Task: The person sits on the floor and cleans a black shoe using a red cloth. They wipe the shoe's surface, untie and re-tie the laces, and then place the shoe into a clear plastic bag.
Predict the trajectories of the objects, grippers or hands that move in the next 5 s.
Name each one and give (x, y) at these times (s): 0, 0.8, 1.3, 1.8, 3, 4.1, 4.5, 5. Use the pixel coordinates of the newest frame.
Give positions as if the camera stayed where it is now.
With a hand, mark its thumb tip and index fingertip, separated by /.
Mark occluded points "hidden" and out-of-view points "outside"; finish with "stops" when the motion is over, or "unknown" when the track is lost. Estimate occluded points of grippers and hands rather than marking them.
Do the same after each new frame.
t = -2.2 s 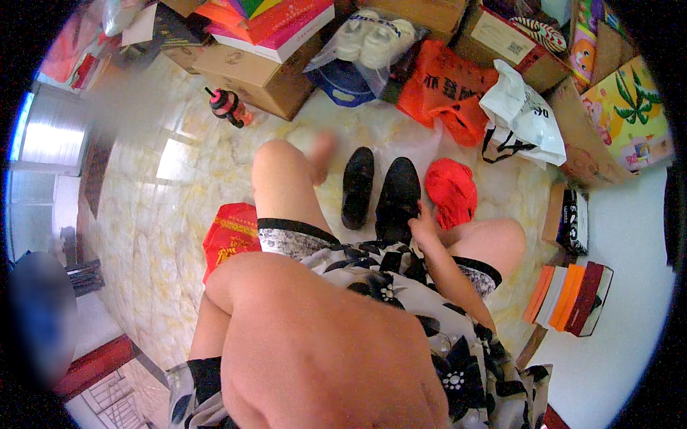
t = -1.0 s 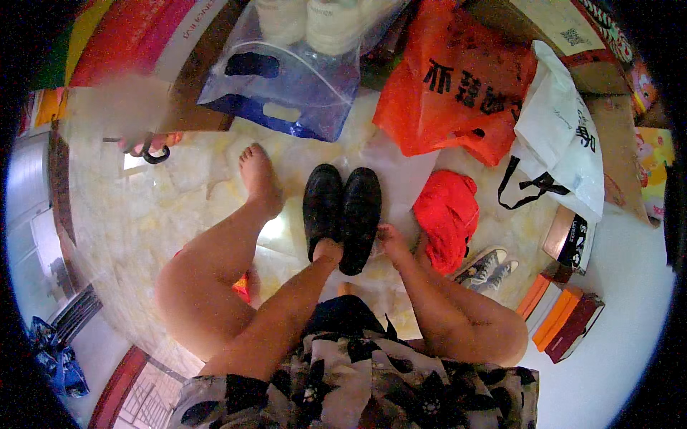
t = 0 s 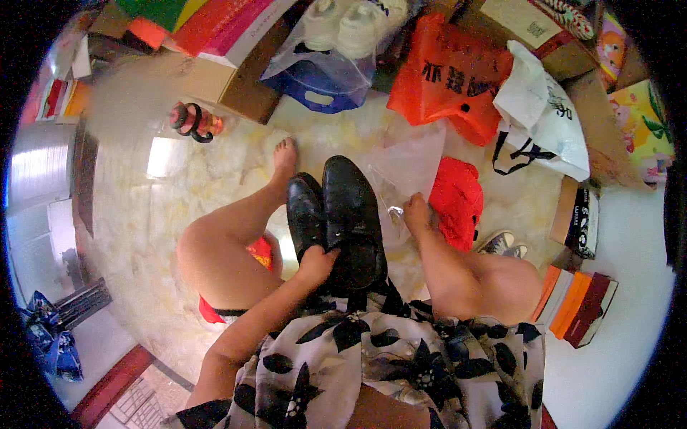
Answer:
black leather shoe: (306, 212) (242, 246) (236, 239) (339, 212) (227, 184) (383, 274) (394, 279) (329, 230)
black leather shoe: (352, 225) (318, 256) (313, 249) (401, 239) (319, 218) (416, 334) (423, 336) (400, 278)
clear plastic bag: (406, 172) (459, 221) (466, 266) (503, 337) (524, 250) (437, 173) (419, 181) (354, 195)
left hand: (338, 250)/(325, 257) (297, 294)/(290, 295) (292, 285)/(285, 287) (374, 267)/(360, 268) (267, 265)/(255, 247) (354, 338)/(348, 313) (361, 335)/(375, 314) (352, 285)/(332, 271)
right hand: (409, 201)/(412, 199) (531, 202)/(536, 186) (533, 279)/(535, 258) (499, 364)/(516, 352) (604, 227)/(610, 212) (482, 116)/(477, 114) (494, 156)/(492, 137) (437, 191)/(434, 169)

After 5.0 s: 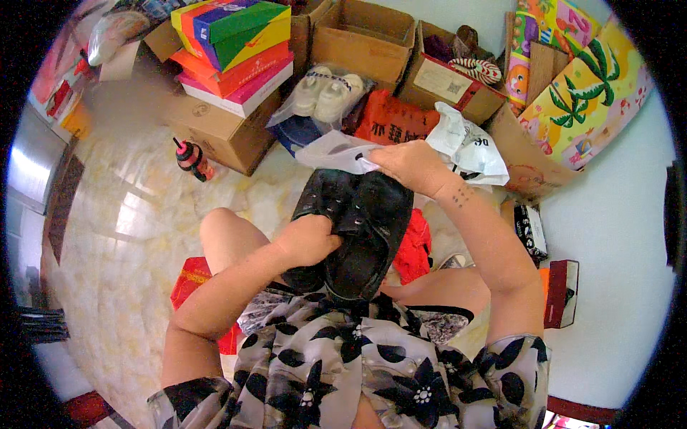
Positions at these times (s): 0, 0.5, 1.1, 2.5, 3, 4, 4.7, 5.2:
black leather shoe: (320, 202) (321, 217) (389, 178) (387, 216) (333, 215) (354, 213) (343, 240) (360, 253)
black leather shoe: (370, 234) (369, 245) (441, 210) (417, 222) (387, 219) (402, 222) (383, 243) (399, 270)
clear plastic bag: (341, 153) (346, 166) (427, 156) (409, 213) (379, 163) (397, 200) (370, 238) (388, 250)
left hand: (337, 240)/(320, 241) (343, 247)/(327, 251) (368, 267)/(348, 267) (382, 278)/(383, 271) (351, 279)/(339, 280) (358, 286)/(349, 282) (344, 293)/(350, 280) (335, 264)/(342, 237)
right hand: (382, 165)/(378, 155) (369, 193)/(367, 187) (393, 248)/(396, 238) (356, 257)/(356, 253) (373, 256)/(370, 245) (350, 328)/(342, 326) (381, 281)/(377, 278) (416, 230)/(411, 233)

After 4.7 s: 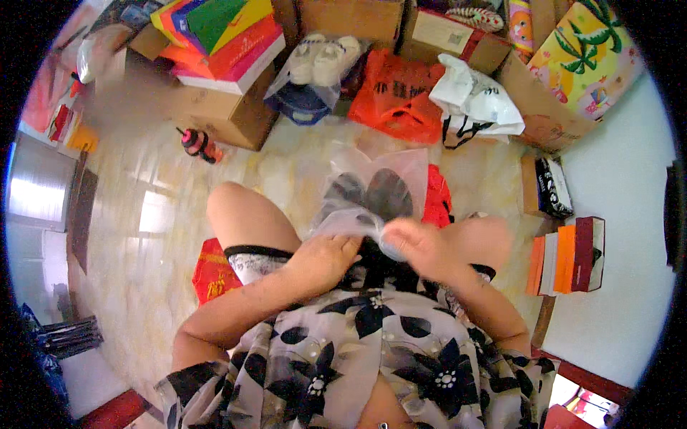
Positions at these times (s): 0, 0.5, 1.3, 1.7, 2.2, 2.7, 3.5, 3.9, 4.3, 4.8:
black leather shoe: (345, 197) (366, 211) (381, 173) (350, 219) (366, 176) outside (369, 191) (371, 185) (351, 197) hidden
black leather shoe: (389, 197) (409, 226) (405, 195) (385, 234) (390, 182) (447, 11) (410, 189) (407, 182) (382, 202) hidden
clear plastic bag: (374, 193) (394, 205) (415, 175) (363, 227) (374, 160) (432, 2) (377, 184) (370, 173) (352, 184) (399, 42)
left hand: (352, 255)/(357, 241) (344, 225)/(349, 197) (373, 203)/(373, 217) (347, 243)/(347, 253) (391, 208)/(374, 215) (446, 41)/(441, 60) (396, 215)/(397, 233) (383, 213)/(384, 229) (327, 201)/(336, 213) (322, 205)/(327, 210)
right hand: (388, 238)/(384, 235) (420, 178)/(415, 183) (466, 144)/(460, 148) (395, 204)/(392, 201) (404, 115)/(403, 117) outside (398, 223)/(392, 206) (401, 219)/(385, 202) (406, 211)/(392, 200) (446, 19)/(437, 13)

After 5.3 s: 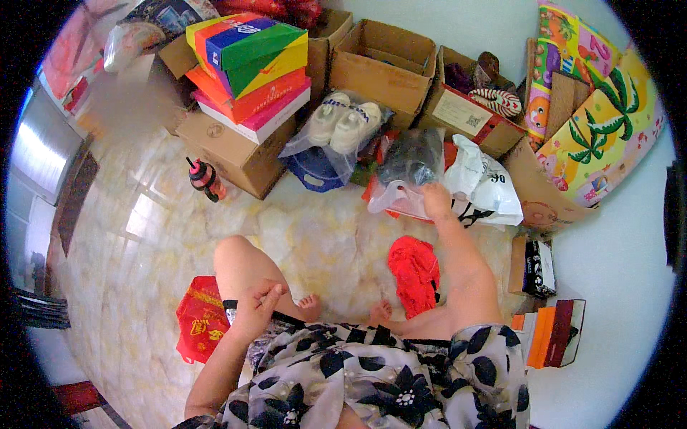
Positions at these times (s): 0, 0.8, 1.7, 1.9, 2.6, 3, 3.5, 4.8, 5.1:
clear plastic bag: (410, 172) (403, 177) (399, 169) (401, 167) (431, 158) (425, 164) stops
red bag with gold print: (201, 319) (201, 319) (201, 319) (201, 319) (201, 319) (201, 319) (201, 319) (219, 292) (231, 287)
left hand: (282, 288)/(286, 291) (307, 303)/(311, 301) (367, 218)/(365, 218) (384, 217)/(382, 217) (416, 236)/(418, 233) (410, 226)/(408, 227) (274, 192)/(272, 182) (219, 307)/(220, 298) (234, 317)/(235, 309)
right hand: (429, 196)/(428, 192) (418, 236)/(419, 227) (402, 178)/(427, 165) (399, 166)/(424, 163) (447, 153)/(446, 157) (446, 166)/(441, 172) (440, 232)/(435, 229) (460, 223)/(456, 220) (460, 221)/(457, 220)

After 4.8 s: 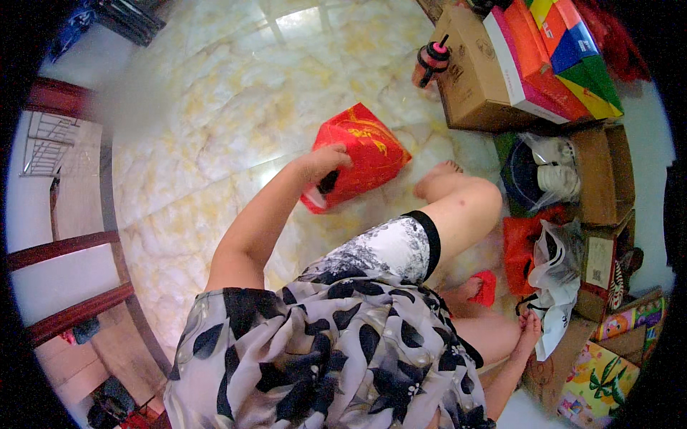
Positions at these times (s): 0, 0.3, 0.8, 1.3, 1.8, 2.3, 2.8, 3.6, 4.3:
red bag with gold print: (360, 156) (363, 159) (360, 161) (356, 163) (347, 169) (361, 180) stops
black lace-up sneaker: hidden hidden hidden hidden (343, 172) (355, 153) (590, 183) (510, 246) (425, 214)
black lace-up sneaker: hidden hidden hidden hidden (345, 194) (369, 189) (525, 215) (485, 269) (409, 239)
red cloth: (484, 287) (484, 287) (484, 287) (484, 287) (484, 287) (484, 287) (484, 287) (484, 287) (470, 297)
left hand: (343, 165)/(350, 159) (334, 181)/(341, 175) (341, 208)/(336, 199) (347, 192)/(339, 174) (342, 181)/(339, 172) (354, 176)/(342, 149) (505, 244)/(532, 207) (475, 255)/(485, 246) (379, 249)/(385, 238)
right hand: (532, 315)/(531, 310) (532, 314)/(531, 310) (531, 321)/(528, 318) (520, 342)/(519, 340) (523, 331)/(520, 327) (520, 334)/(519, 328) (520, 323)/(522, 318) (450, 341)/(448, 338) (440, 306)/(452, 315)

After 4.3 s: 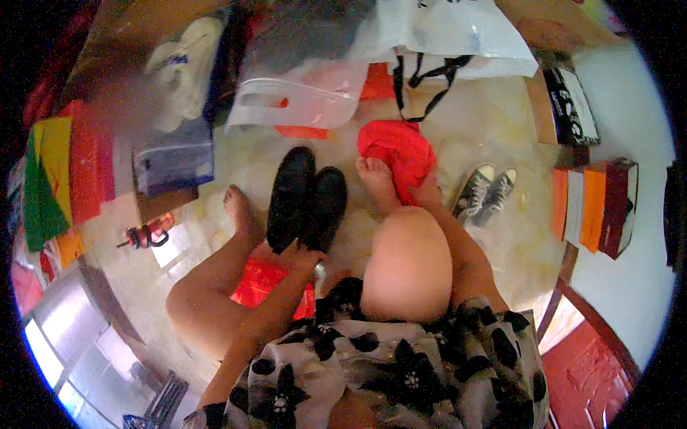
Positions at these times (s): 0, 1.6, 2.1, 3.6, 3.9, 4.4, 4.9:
black lace-up sneaker: (291, 198) (290, 359) (290, 283) (279, 302) (274, 295) (250, 317) (265, 296)
black lace-up sneaker: (324, 209) (270, 209) stops
red cloth: (398, 156) (260, 426) outside outside stops
left hand: (318, 261)/(312, 248) (295, 371)/(308, 357) (278, 308)/(300, 296) (285, 343)/(287, 333) (279, 328)/(283, 329) (282, 322)/(283, 307) (295, 325)/(296, 310)
right hand: (409, 186)/(430, 165) (281, 318)/(265, 315) (393, 403)/(462, 393) (318, 314)/(298, 299) (314, 309)/(297, 296) (421, 406)/(401, 393) (281, 328)/(282, 322)

